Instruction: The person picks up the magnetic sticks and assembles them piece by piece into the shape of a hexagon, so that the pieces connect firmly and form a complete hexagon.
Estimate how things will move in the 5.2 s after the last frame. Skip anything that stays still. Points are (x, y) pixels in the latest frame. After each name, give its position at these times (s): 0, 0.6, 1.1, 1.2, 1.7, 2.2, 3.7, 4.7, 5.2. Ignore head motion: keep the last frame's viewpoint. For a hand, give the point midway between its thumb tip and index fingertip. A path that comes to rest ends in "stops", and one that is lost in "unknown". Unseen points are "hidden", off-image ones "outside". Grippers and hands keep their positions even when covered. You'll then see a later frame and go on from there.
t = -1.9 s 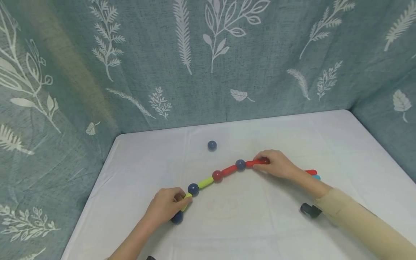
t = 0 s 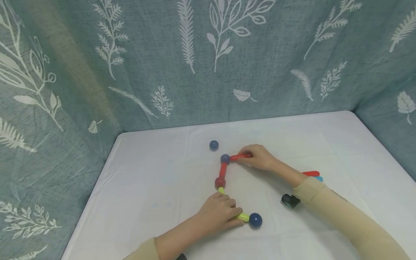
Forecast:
chain of magnetic sticks and balls: (220, 183) (221, 189) (220, 189) (220, 190) (220, 190) (220, 190) (219, 193) (218, 196) (216, 203)
red magnetic stick: (311, 174) (311, 174) (311, 174) (311, 174) (311, 174) (311, 174) (276, 163) (246, 160) (238, 162)
left hand: (233, 216) (241, 214) (254, 210) (254, 209) (252, 205) (232, 158) (229, 158) (228, 159) (222, 161)
right hand: (229, 158) (222, 161) (227, 159) (227, 158) (225, 159) (235, 156) (261, 162) (236, 160) (234, 160)

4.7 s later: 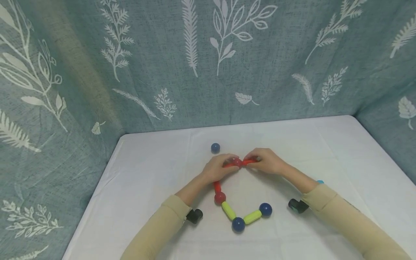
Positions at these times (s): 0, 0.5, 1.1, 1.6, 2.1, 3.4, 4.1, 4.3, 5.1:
chain of magnetic sticks and balls: (220, 198) (217, 205) (214, 211) stops
red magnetic stick: (248, 162) (240, 164) (232, 164) (230, 164) (230, 163) (234, 160) (233, 159) (233, 160) (234, 163)
dark blue magnetic ball: (215, 148) (215, 148) (215, 148) (216, 148) (237, 152) (242, 159) stops
light blue magnetic stick: (320, 182) (320, 182) (320, 182) (320, 182) (320, 182) (320, 182) (299, 174) (274, 166) (247, 159)
left hand: (230, 161) (224, 164) (220, 165) (220, 165) (220, 164) (232, 158) stops
right hand: (238, 162) (235, 162) (220, 149) (207, 148) (228, 151) (252, 157) (282, 178) (260, 169) (236, 160)

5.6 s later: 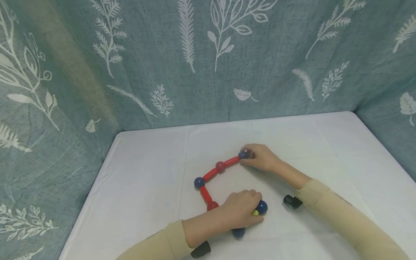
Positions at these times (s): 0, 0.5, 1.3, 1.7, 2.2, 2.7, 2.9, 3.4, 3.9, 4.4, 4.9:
chain of magnetic sticks and balls: (213, 206) (212, 175) (211, 173) (215, 174) (214, 176) (217, 173) (218, 177) (220, 180) (220, 180) (218, 175) (219, 175)
red magnetic stick: (232, 161) (252, 153) (253, 168) (252, 167) (253, 160) (253, 155) (255, 161) (257, 159) (257, 157) (256, 155) (257, 153)
dark blue magnetic ball: (244, 155) (264, 154) (264, 172) (264, 180) (263, 174) (263, 171) hidden hidden hidden hidden hidden
light blue magnetic stick: (257, 163) (267, 167) (257, 189) (258, 189) (258, 184) (259, 182) (259, 183) (262, 184) (264, 180) stops
left hand: (251, 208) (241, 202) (240, 198) (228, 169) (216, 152) (219, 150) (224, 160) (218, 192) (221, 182) (214, 157) (214, 157)
right hand: (232, 156) (252, 160) (247, 188) (238, 166) (235, 155) (238, 151) (234, 161) (246, 193) (242, 181) (242, 152) (242, 150)

